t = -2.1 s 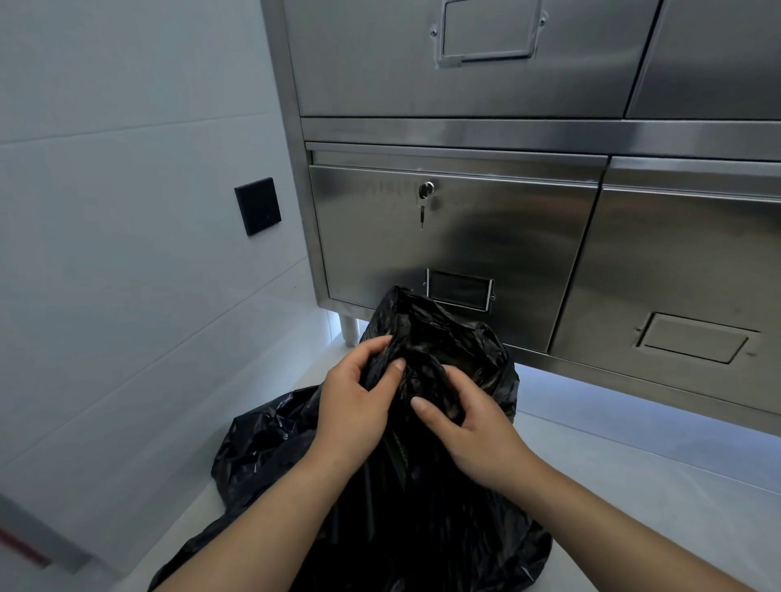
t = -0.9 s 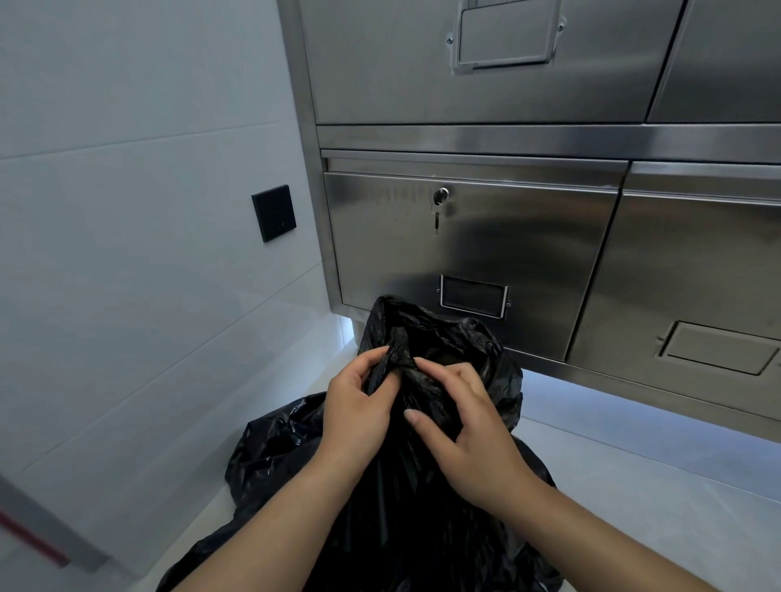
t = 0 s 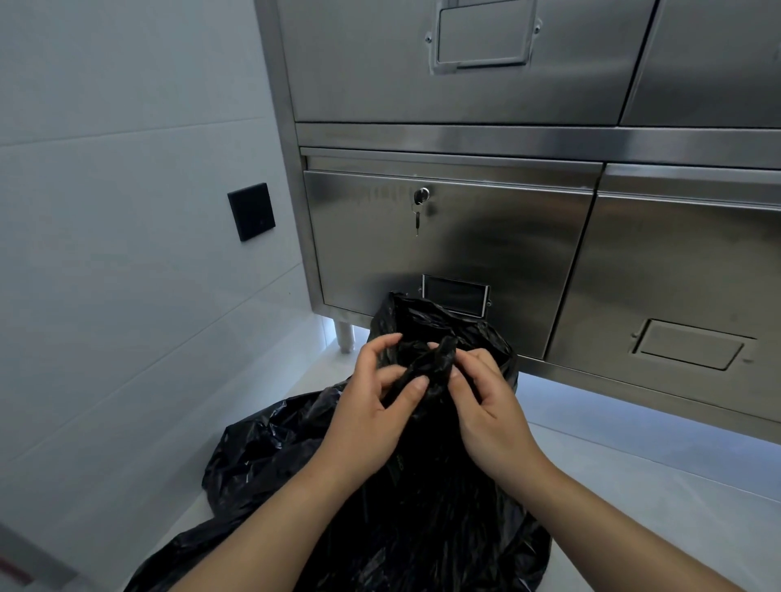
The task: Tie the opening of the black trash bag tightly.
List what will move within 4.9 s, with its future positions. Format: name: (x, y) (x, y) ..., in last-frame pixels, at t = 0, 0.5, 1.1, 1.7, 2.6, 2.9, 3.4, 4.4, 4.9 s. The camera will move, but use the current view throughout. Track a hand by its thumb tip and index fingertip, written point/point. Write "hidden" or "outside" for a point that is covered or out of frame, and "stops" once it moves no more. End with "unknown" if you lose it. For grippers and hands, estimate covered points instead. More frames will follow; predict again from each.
left hand: (424, 380)/(408, 333) (418, 376)/(415, 372) (414, 366)/(416, 369) (437, 386)/(426, 375) (432, 392)/(425, 387) (428, 392)/(424, 383) (408, 390)/(428, 373) (416, 402)/(422, 381) (413, 384)/(418, 367)
right hand: (444, 365)/(424, 349) (435, 370)/(437, 333) (439, 361)/(444, 368) (447, 360)/(453, 364) (441, 366)/(444, 371) (439, 372)/(450, 364) (418, 402)/(425, 353) (417, 406)/(417, 357) (423, 385)/(423, 363)

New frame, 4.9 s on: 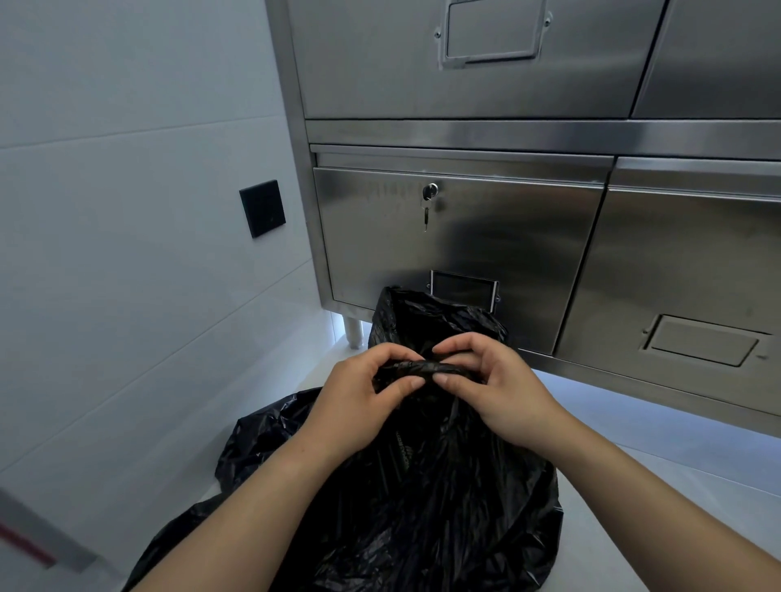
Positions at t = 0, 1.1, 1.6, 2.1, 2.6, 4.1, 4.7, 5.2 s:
black plastic trash bag: (405, 468) (406, 465) (402, 467) (404, 454) (407, 459) (425, 455) (432, 460) (430, 461)
left hand: (422, 376)/(427, 360) (415, 376)/(424, 368) (410, 376)/(419, 368) (417, 371)/(427, 357) (420, 367)/(431, 355) (453, 361)/(445, 360) (429, 366)/(434, 359) (438, 367)/(440, 354)
right hand: (432, 378)/(432, 356) (428, 379)/(428, 351) (415, 413)/(412, 385) (439, 370)/(437, 368) (463, 357)/(462, 359) (481, 345)/(474, 348) (533, 340)/(525, 346) (531, 338)/(517, 342)

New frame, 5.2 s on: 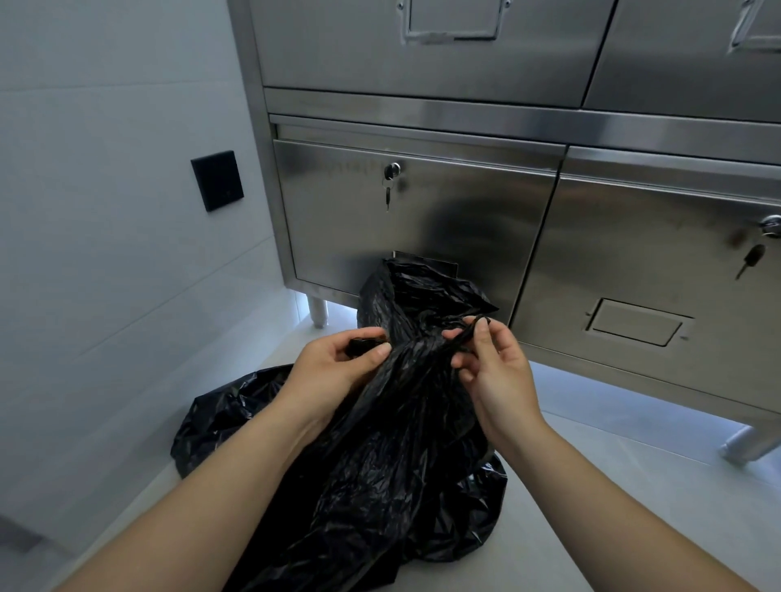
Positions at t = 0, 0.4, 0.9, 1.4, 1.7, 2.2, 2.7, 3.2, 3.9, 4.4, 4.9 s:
black plastic trash bag: (376, 433) (375, 444) (381, 442) (377, 430) (374, 430) (368, 460) (373, 450) (359, 459) (364, 463) (356, 468) (357, 464)
left hand: (387, 345)/(390, 332) (378, 370)/(386, 363) (377, 359)/(380, 345) (377, 339)/(391, 338) (355, 317)/(373, 315) (340, 359)/(356, 378) (360, 332)/(380, 347) (359, 363)/(375, 380) (348, 322)/(372, 322) (351, 338)/(376, 339) (363, 322)/(381, 334)
right hand: (476, 318)/(462, 322) (462, 348)/(453, 360) (454, 352)/(449, 338) (451, 349)/(434, 329) (436, 337)/(420, 321) (459, 355)/(456, 364) (458, 327)/(455, 337) (426, 369)/(422, 380) (446, 330)/(434, 322) (417, 345)/(406, 344) (413, 336)/(404, 337)

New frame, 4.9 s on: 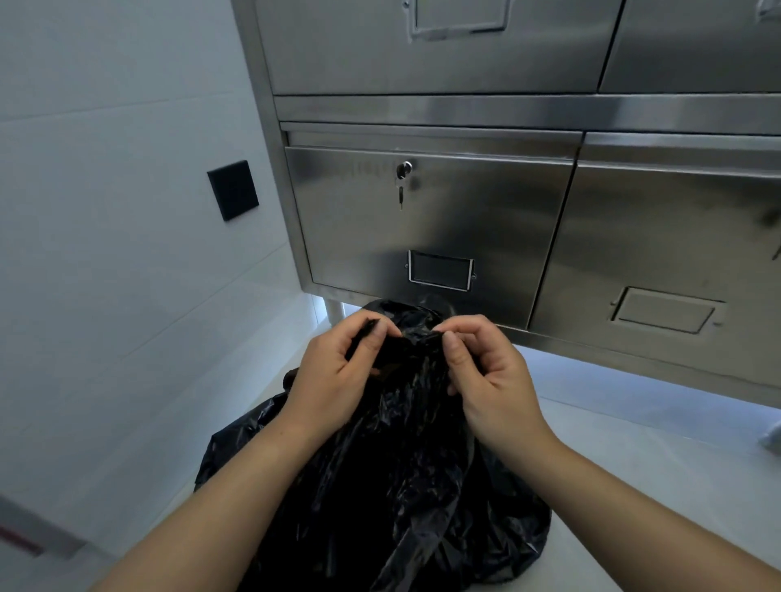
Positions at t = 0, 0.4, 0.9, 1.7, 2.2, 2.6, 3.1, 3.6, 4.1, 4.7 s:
black plastic trash bag: (388, 464) (392, 472) (402, 491) (405, 482) (396, 476) (394, 485) (401, 491) (400, 506) (414, 490) (411, 484)
left hand: (386, 322)/(404, 332) (385, 334)/(401, 343) (328, 356)/(341, 369) (322, 355)/(343, 354) (358, 335)/(363, 342) (400, 342)/(403, 357) (385, 376)/(366, 380) (357, 411)/(343, 411) (367, 315)/(374, 325) (417, 319)/(421, 334)
right hand: (437, 333)/(428, 335) (442, 336)/(436, 338) (520, 348)/(517, 353) (488, 358)/(472, 360) (449, 356)/(430, 359) (446, 351)/(443, 312) (445, 370)/(438, 371) (470, 407)/(465, 406) (493, 330)/(483, 337) (449, 340)/(437, 341)

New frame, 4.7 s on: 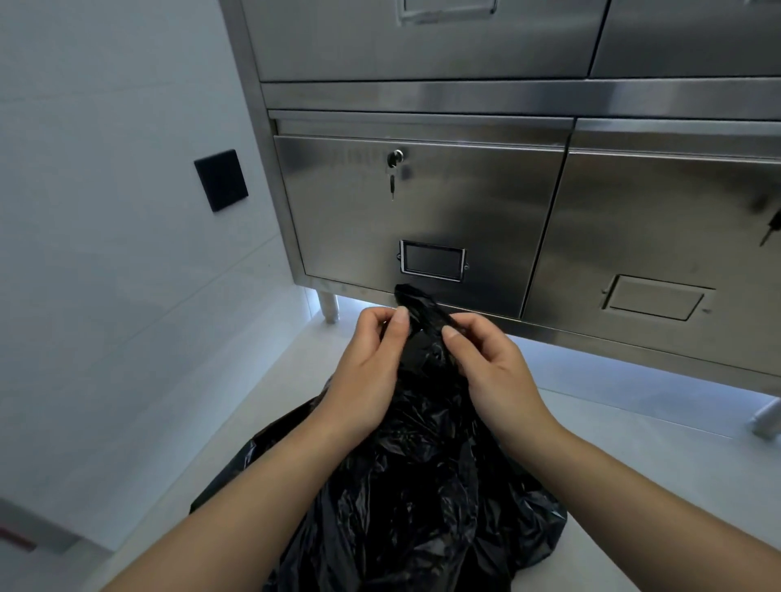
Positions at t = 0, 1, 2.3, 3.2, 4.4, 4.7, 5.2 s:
black plastic trash bag: (403, 470) (394, 479) (382, 502) (381, 500) (379, 512) (378, 508) (392, 506)
left hand: (407, 306)/(412, 321) (389, 360)/(397, 351) (360, 394)/(376, 373) (374, 422)/(389, 402) (382, 426)/(356, 402) (387, 434)/(379, 390) (384, 417)/(385, 398)
right hand: (440, 327)/(428, 328) (435, 341)/(432, 350) (409, 407)/(411, 370) (396, 417)/(387, 409) (407, 420)/(399, 404) (396, 423)/(393, 383) (444, 371)/(449, 356)

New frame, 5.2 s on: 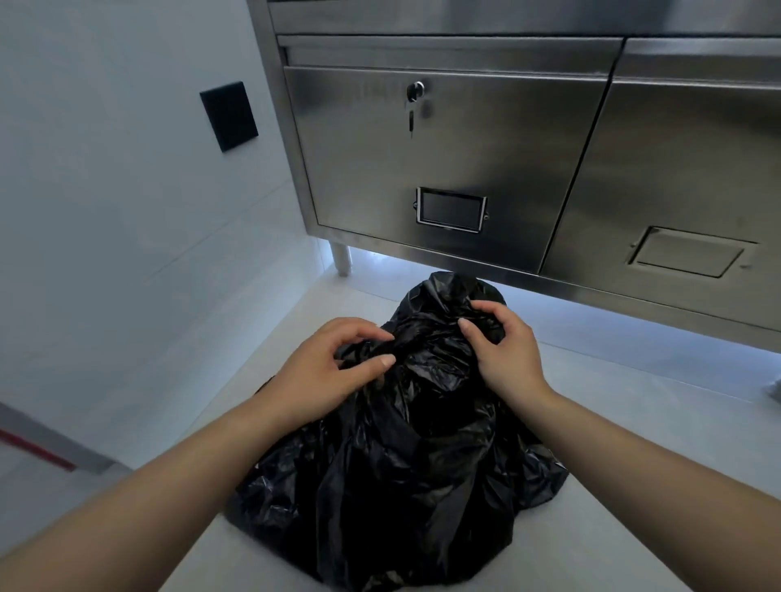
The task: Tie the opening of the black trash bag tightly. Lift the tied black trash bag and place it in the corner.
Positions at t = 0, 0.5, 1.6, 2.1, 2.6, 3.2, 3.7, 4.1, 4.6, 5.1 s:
black plastic trash bag: (403, 442) (409, 444) (404, 433) (399, 440) (343, 295) hidden hidden hidden hidden hidden
left hand: (397, 357)/(398, 340) (418, 417)/(406, 405) (428, 346)/(418, 344) (403, 318)/(404, 314) (336, 169)/(347, 154) unknown
right hand: (459, 318)/(465, 304) (468, 321)/(474, 305) (421, 375)/(463, 280) (432, 354)/(432, 329) (413, 192)/(417, 151) unknown

